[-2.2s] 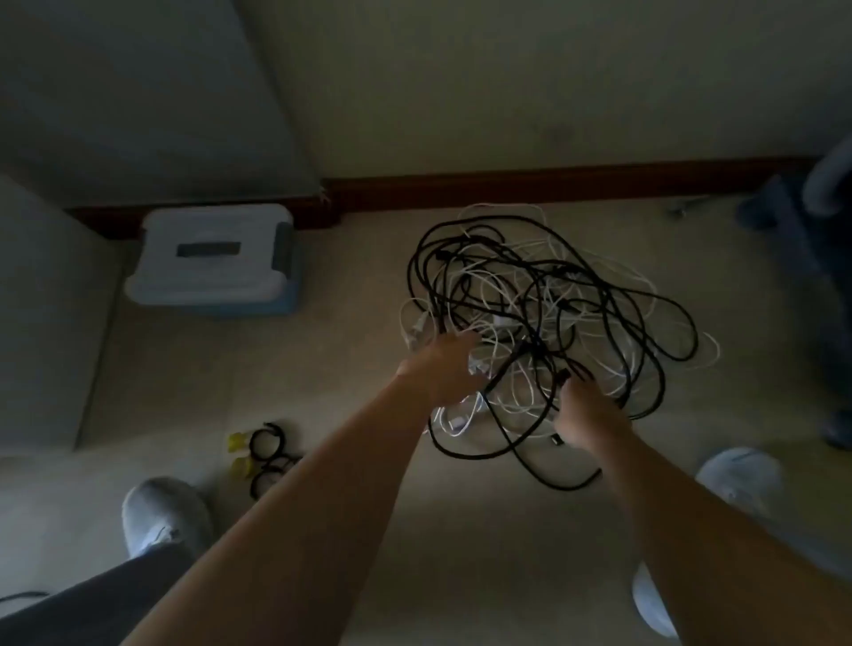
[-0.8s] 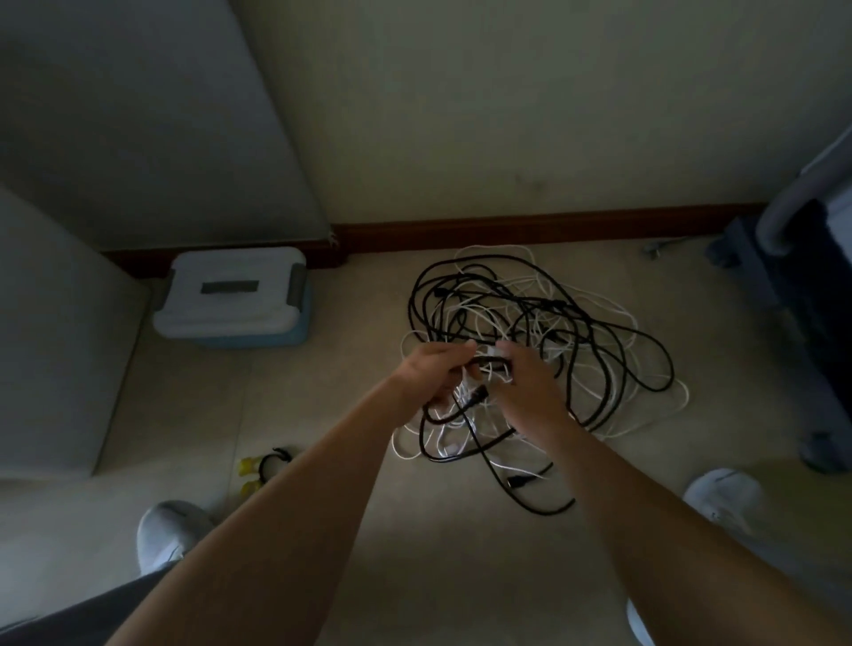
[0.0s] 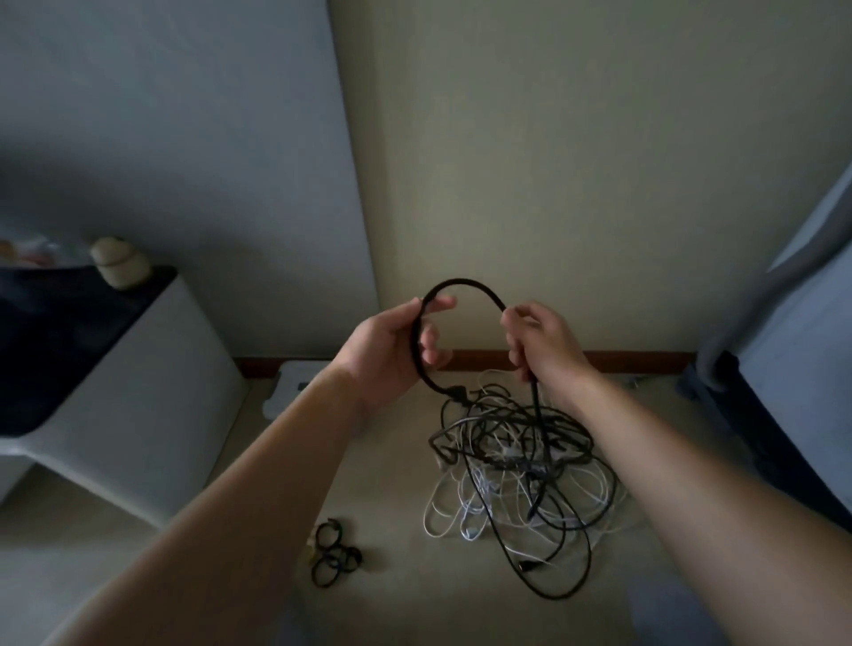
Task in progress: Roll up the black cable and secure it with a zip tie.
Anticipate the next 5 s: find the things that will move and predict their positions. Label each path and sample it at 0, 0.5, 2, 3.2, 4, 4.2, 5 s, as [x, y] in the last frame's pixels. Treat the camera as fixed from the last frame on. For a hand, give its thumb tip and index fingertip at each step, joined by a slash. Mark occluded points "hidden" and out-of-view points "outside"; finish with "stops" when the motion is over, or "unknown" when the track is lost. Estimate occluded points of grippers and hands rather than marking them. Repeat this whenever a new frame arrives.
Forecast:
thick black HDMI cable: [499, 302] [470, 307] [431, 413] [483, 358] [418, 353] [419, 333] [413, 360]
left hand: [423, 307]/[453, 311] [408, 295]/[431, 292] [412, 332]/[429, 346] [475, 329]/[466, 350] [371, 280]/[379, 290] [377, 275]/[391, 285] [375, 273]/[377, 287]
right hand: [506, 311]/[503, 322] [482, 352]/[469, 336] [457, 405]/[442, 399] [495, 330]/[504, 360] [462, 397]/[440, 373] [480, 385]/[461, 373] [468, 408]/[472, 423]

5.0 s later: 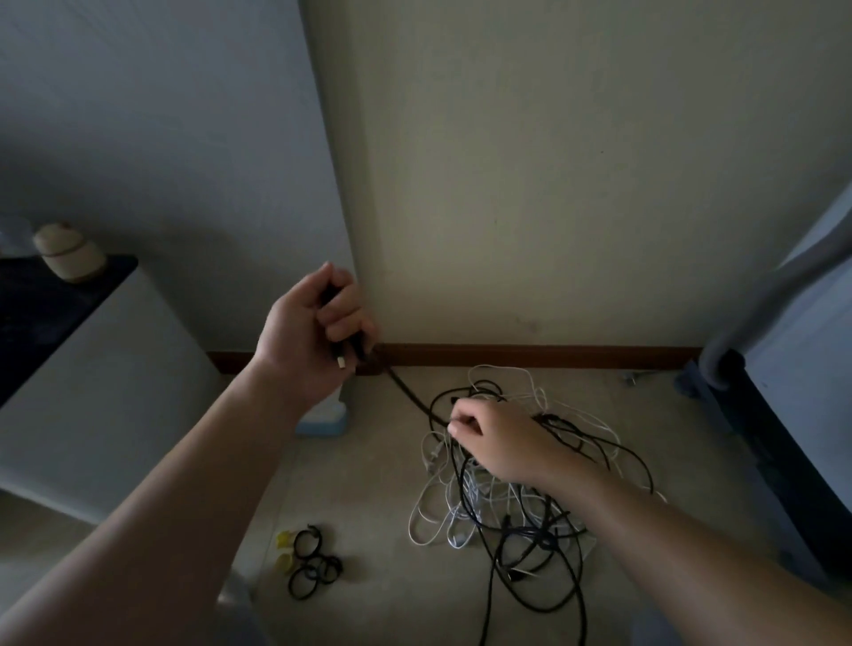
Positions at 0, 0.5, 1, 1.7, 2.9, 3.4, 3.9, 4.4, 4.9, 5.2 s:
thick black HDMI cable: [386, 370] [400, 409] [473, 399] [384, 349] [439, 389] [460, 361] [386, 343] [387, 322] [436, 412] [440, 396]
left hand: [339, 269]/[339, 287] [403, 341]/[416, 361] [474, 358]/[463, 388] [353, 273]/[362, 289] [475, 364]/[450, 395] [440, 309]/[426, 344] [380, 274]/[394, 271] [419, 326]/[416, 330] [471, 354]/[470, 424] [470, 369]/[459, 402]
right hand: [451, 421]/[455, 438] [432, 401]/[424, 392] [471, 343]/[513, 360] [457, 419]/[451, 415] [480, 355]/[498, 359] [494, 349]/[483, 379] [458, 406]/[449, 406] [431, 423]/[425, 445] [453, 396]/[510, 358] [485, 348]/[499, 360]

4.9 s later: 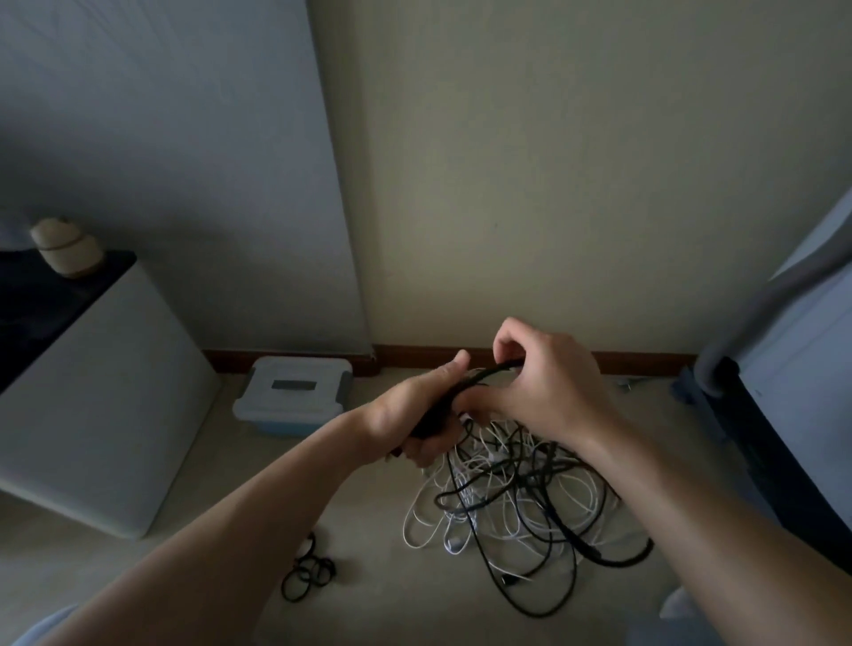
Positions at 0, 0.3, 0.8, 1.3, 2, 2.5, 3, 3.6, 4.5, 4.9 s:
thick black HDMI cable: [437, 413] [440, 397] [430, 341] [362, 343] [412, 341] [442, 406] [449, 358] [368, 337] [454, 416] [455, 411]
left hand: [472, 356]/[470, 426] [471, 371]/[460, 403] [395, 283]/[406, 315] [353, 267]/[374, 283] [446, 338]/[414, 368] [483, 379]/[478, 416] [426, 311]/[425, 337] [365, 275]/[366, 299] [484, 390]/[449, 411] [466, 376]/[433, 399]
right hand: [454, 397]/[510, 360] [486, 350]/[499, 362] [472, 403]/[465, 412] [409, 436]/[389, 423] [445, 398]/[441, 382] [491, 353]/[504, 357] [477, 364]/[462, 393] [444, 397]/[430, 405] [452, 384]/[489, 372] [478, 355]/[496, 380]

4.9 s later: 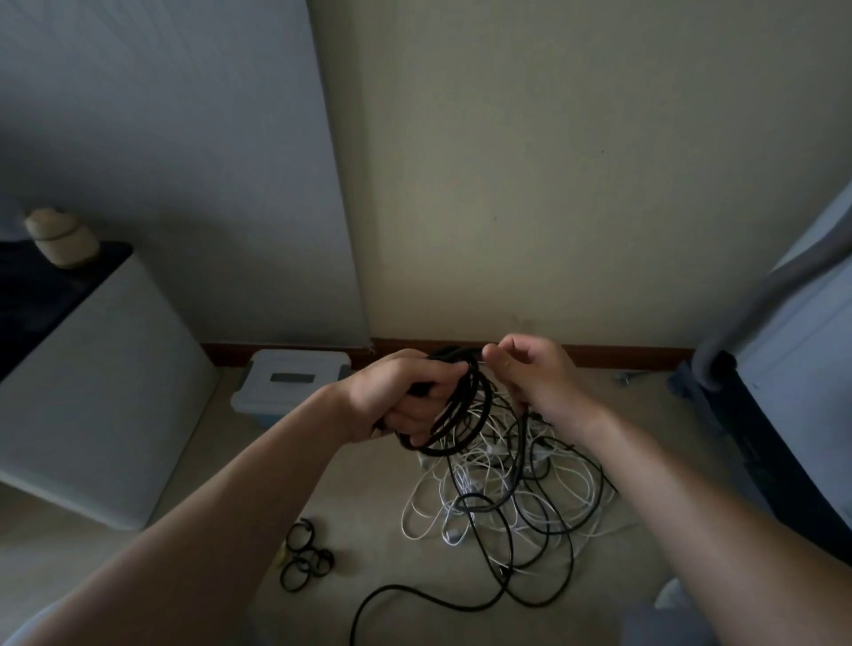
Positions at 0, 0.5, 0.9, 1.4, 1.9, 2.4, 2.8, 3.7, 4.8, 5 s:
thick black HDMI cable: [455, 402] [450, 358] [413, 329] [389, 319] [412, 348] [446, 405] [452, 387] [386, 332] [410, 353] [432, 398]
left hand: [466, 367]/[433, 390] [413, 295]/[413, 343] [366, 269]/[379, 306] [422, 316]/[423, 338] [455, 343]/[417, 387] [460, 393]/[435, 411] [457, 352]/[430, 395] [390, 282]/[402, 305] [443, 362]/[418, 406] [450, 337]/[447, 415]
right hand: [478, 347]/[496, 372] [467, 372]/[461, 399] [455, 413]/[448, 404] [424, 410]/[405, 393] [435, 375]/[445, 378] [473, 360]/[501, 358] [485, 338]/[492, 365] [433, 398]/[425, 405] [462, 393]/[452, 391] [469, 370]/[481, 356]

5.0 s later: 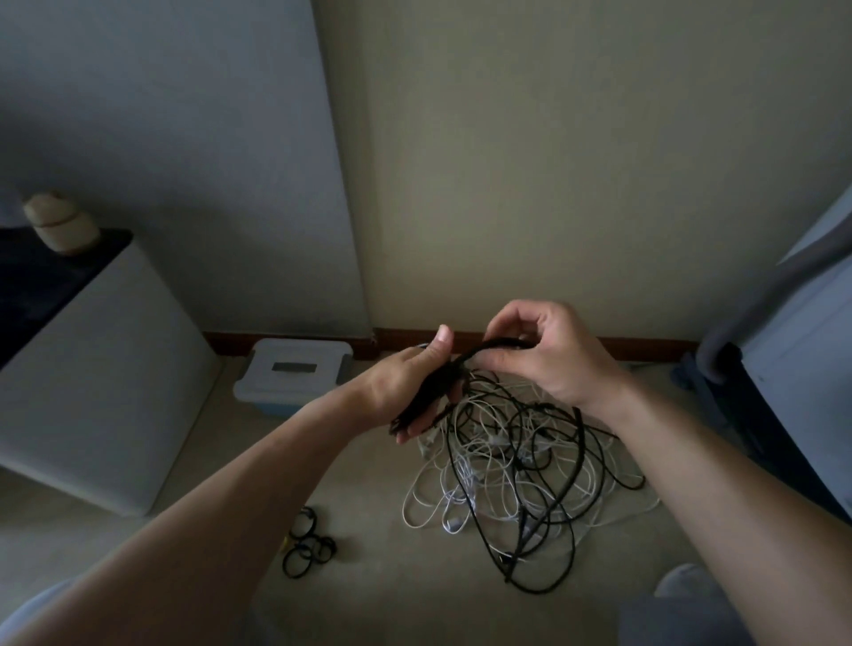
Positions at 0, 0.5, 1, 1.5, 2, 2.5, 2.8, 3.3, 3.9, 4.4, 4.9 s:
thick black HDMI cable: [434, 386] [462, 391] [434, 331] [361, 312] [418, 329] [441, 396] [450, 393] [456, 403] [424, 323] [403, 338] [394, 345]
left hand: [454, 324]/[449, 403] [470, 372]/[452, 390] [407, 291]/[410, 306] [368, 267]/[374, 276] [461, 346]/[432, 361] [493, 350]/[440, 412] [474, 404]/[445, 418] [466, 397]/[432, 410] [404, 271]/[409, 302] [404, 268]/[420, 305] [396, 276]/[404, 317]
right hand: [472, 358]/[484, 344] [493, 340]/[489, 348] [469, 367]/[451, 376] [442, 403]/[422, 413] [435, 417]/[412, 412] [444, 389]/[489, 359] [466, 365]/[484, 354] [485, 325]/[506, 351] [471, 370]/[459, 351] [433, 407]/[405, 423] [407, 395]/[394, 393]

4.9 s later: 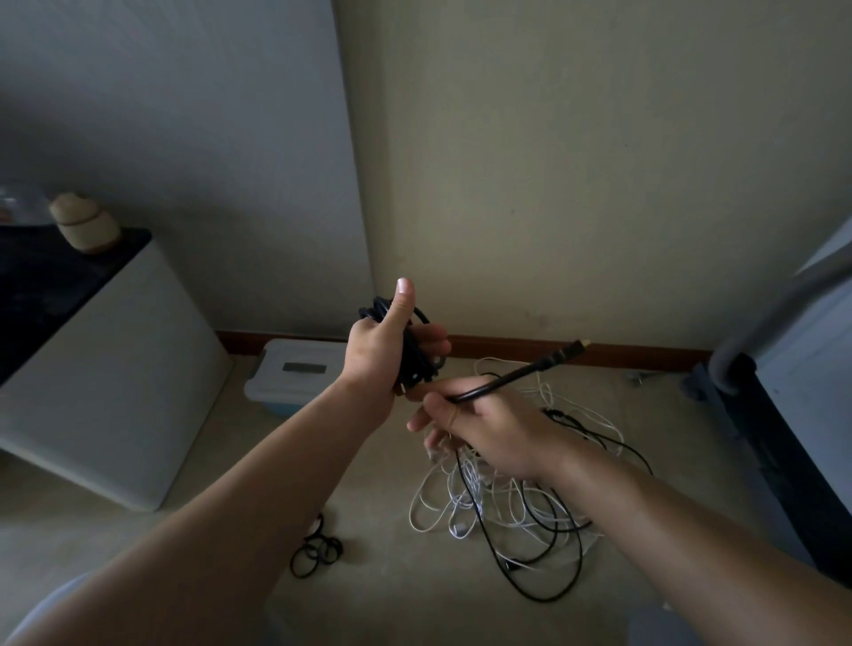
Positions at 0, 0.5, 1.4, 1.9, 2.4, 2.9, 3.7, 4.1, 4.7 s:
thick black HDMI cable: [410, 349] [424, 336] [451, 391] [443, 377] [341, 407] [245, 466] [257, 468] [267, 435] [345, 358]
black curled cable tie: [330, 549] [330, 549] [330, 549] [330, 549] [330, 549] [330, 549] [331, 546] [328, 482] [396, 378]
left hand: [413, 280]/[420, 321] [459, 297]/[433, 364] [477, 323]/[468, 418] [495, 389]/[438, 435] [369, 387]/[359, 436] [271, 454]/[274, 480] [284, 454]/[282, 482] [312, 402]/[292, 454] [378, 362]/[361, 388]
right hand: [423, 399]/[409, 396] [444, 357]/[439, 384] [454, 367]/[467, 411] [454, 356]/[473, 401] [389, 379]/[388, 440] [329, 519]/[327, 513] [342, 546]/[343, 553] [335, 487]/[333, 490] [397, 379]/[410, 361]

